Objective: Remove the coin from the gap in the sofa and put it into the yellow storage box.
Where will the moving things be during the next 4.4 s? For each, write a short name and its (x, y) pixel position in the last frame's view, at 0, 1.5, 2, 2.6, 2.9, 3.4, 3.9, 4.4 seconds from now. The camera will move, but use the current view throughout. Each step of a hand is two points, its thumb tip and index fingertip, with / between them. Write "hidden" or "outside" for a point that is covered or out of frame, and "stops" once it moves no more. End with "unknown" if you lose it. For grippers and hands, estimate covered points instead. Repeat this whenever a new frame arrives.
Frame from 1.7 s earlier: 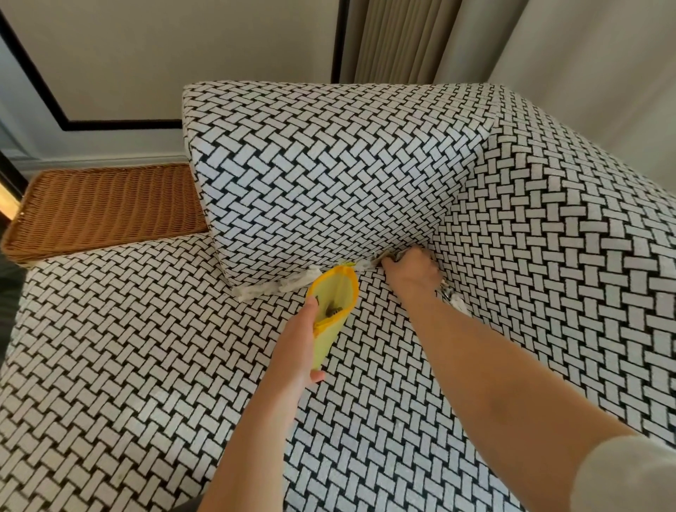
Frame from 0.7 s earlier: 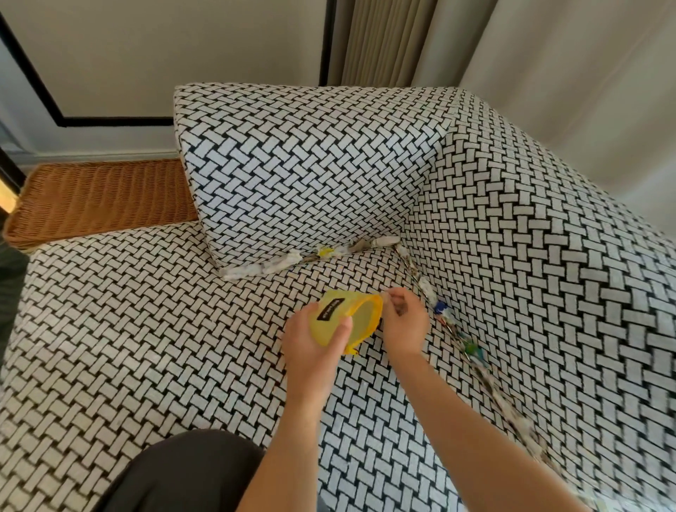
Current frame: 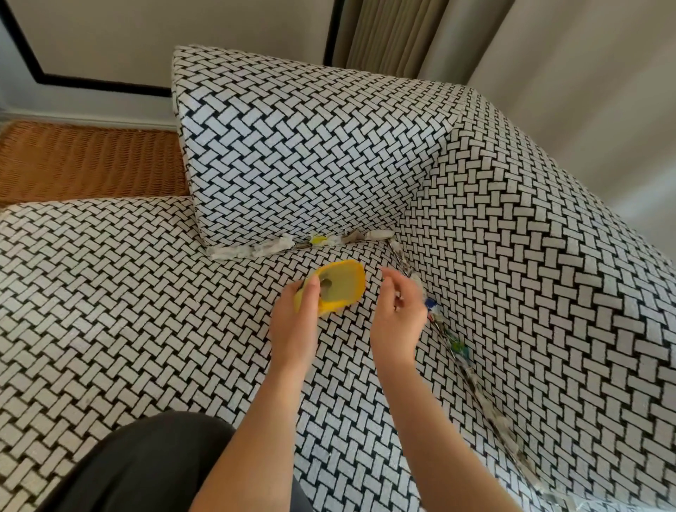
yellow storage box: (334, 287) (334, 260) (338, 263) (338, 261) stops
left hand: (313, 274)/(321, 283) (318, 253)/(311, 246) (321, 254)/(312, 247) (322, 253)/(310, 246) (314, 251)/(301, 242) (317, 252)/(301, 243) (320, 252)/(303, 243) (323, 251)/(304, 244)
right hand: (388, 279)/(382, 267) (396, 243)/(394, 245) (388, 243)/(391, 247) (381, 236)/(383, 241) (365, 246)/(363, 247) (377, 246)/(377, 239) (368, 238)/(373, 243) (367, 235)/(371, 238)

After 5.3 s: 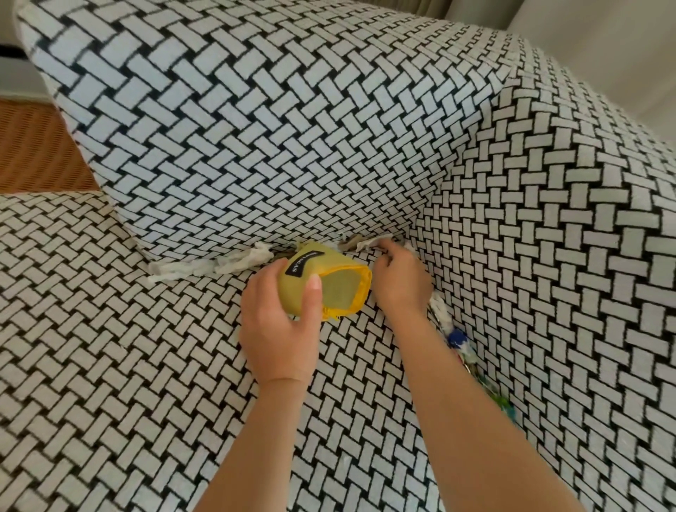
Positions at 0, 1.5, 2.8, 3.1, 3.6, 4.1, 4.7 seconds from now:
yellow storage box: (325, 281) (324, 328) (342, 374) (342, 362) stops
left hand: (310, 274)/(286, 257) (329, 330)/(283, 323) (331, 377)/(298, 341) (323, 357)/(317, 357) (325, 355)/(323, 361) (322, 361)/(322, 358) (329, 353)/(324, 366)
right hand: (392, 252)/(381, 234) (422, 285)/(422, 287) (395, 337)/(380, 330) (414, 290)/(419, 267) (418, 271)/(414, 259) (420, 285)/(419, 265) (422, 293)/(425, 300)

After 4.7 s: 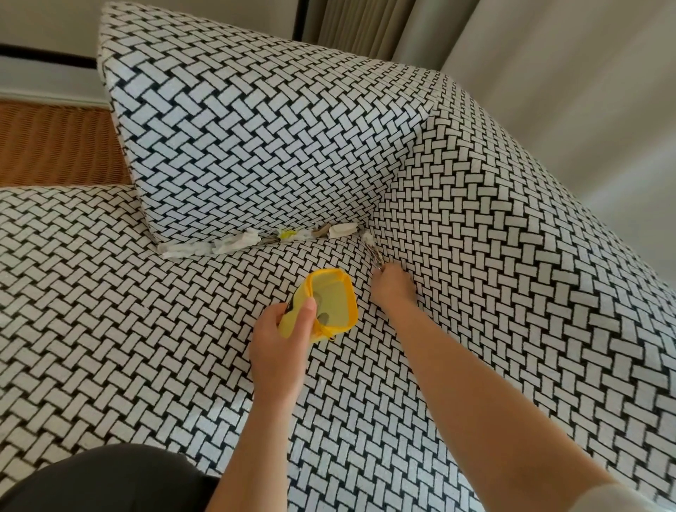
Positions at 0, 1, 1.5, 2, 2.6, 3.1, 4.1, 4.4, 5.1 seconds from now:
yellow storage box: (322, 305) (334, 343) (335, 340) (332, 339) (334, 338) (338, 350) (365, 430) stops
left hand: (310, 299)/(306, 314) (327, 339)/(317, 351) (324, 341)/(316, 347) (317, 333)/(314, 348) (320, 334)/(312, 347) (336, 348)/(306, 343) (367, 442)/(344, 441) (376, 448)/(333, 430) (377, 450)/(328, 426)
right hand: (378, 269)/(381, 276) (349, 337)/(340, 342) (376, 295)/(377, 271) (398, 294)/(392, 283) (385, 288)/(386, 288) (391, 295)/(391, 300) (424, 367)/(414, 369) (413, 395)/(407, 414) (415, 331)/(415, 321)

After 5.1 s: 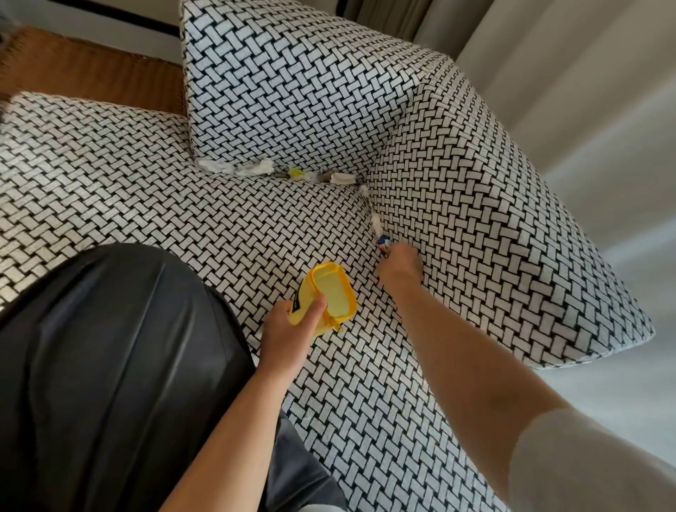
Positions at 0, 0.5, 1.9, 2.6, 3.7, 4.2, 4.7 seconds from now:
yellow storage box: (325, 298) (325, 297) (328, 297) (327, 298) (328, 298) (330, 300) (350, 325)
left hand: (327, 290)/(302, 305) (326, 292)/(303, 297) (328, 294)/(302, 297) (330, 294)/(301, 296) (332, 293)/(304, 298) (337, 295)/(308, 300) (350, 326)/(349, 335)
right hand: (386, 261)/(389, 255) (389, 259)/(392, 256) (396, 280)/(396, 284) (376, 288)/(363, 285) (402, 302)/(403, 301) (403, 297)/(394, 310) (392, 321)/(381, 315)

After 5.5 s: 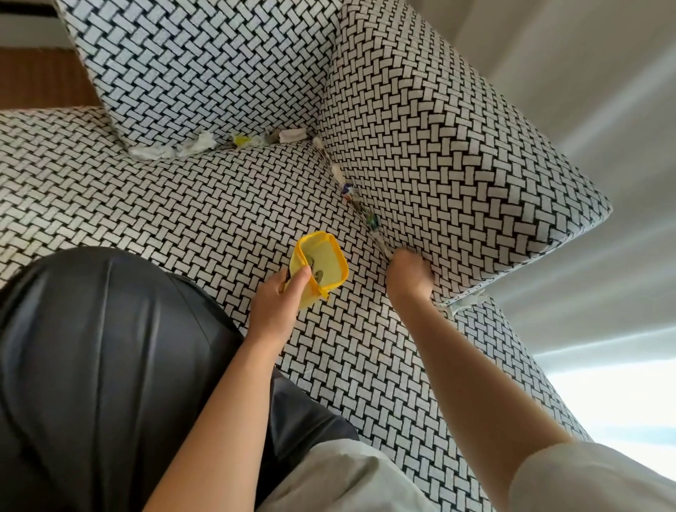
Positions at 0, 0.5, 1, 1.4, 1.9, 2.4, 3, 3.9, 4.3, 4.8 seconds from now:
yellow storage box: (317, 268) (318, 268) (318, 268) (331, 285) (344, 300) (343, 300) (343, 301) (356, 311) (360, 322) (362, 332)
left hand: (307, 266)/(310, 287) (312, 261)/(311, 279) (313, 261)/(305, 270) (327, 281)/(326, 299) (342, 296)/(331, 312) (341, 293)/(336, 307) (338, 296)/(338, 306) (352, 307)/(342, 322) (355, 318)/(347, 330) (359, 327)/(348, 341)
right hand: (399, 266)/(398, 263) (389, 251)/(390, 253) (353, 234)/(351, 241) (377, 285)/(369, 285) (408, 296)/(413, 287) (418, 303)/(419, 287) (409, 297)/(407, 304) (422, 313)/(418, 310) (437, 315)/(440, 311) (436, 313)/(435, 314)

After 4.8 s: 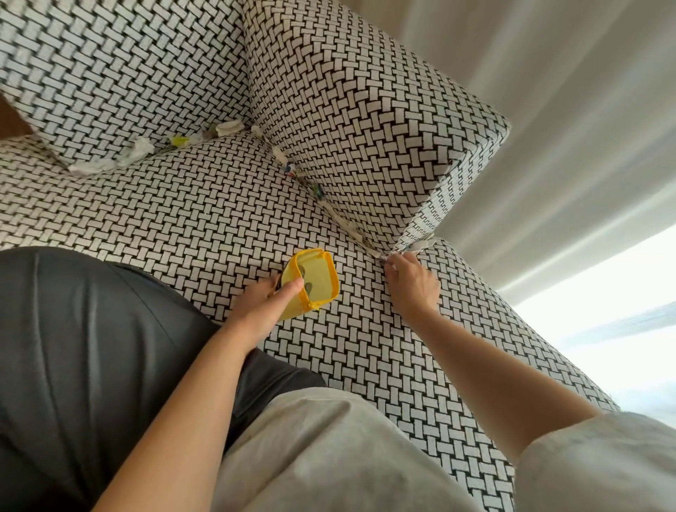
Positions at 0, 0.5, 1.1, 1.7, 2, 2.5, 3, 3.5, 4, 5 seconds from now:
yellow storage box: (308, 283) (305, 286) (303, 285) (305, 286) (304, 285) (304, 286) (306, 288) (308, 289) (324, 295) (331, 302)
left hand: (302, 277)/(301, 296) (305, 280)/(297, 303) (301, 280)/(294, 300) (300, 278)/(298, 296) (301, 279)/(297, 298) (303, 280)/(300, 302) (300, 282)/(300, 296) (305, 284)/(301, 294) (319, 292)/(310, 309) (323, 297)/(324, 308)
right hand: (388, 261)/(390, 263) (362, 262)/(358, 264) (382, 260)/(383, 255) (366, 260)/(373, 245) (360, 253)/(362, 247) (364, 265)/(371, 252) (390, 264)/(382, 256) (390, 264)/(394, 261) (382, 256)/(378, 265) (406, 256)/(423, 244)

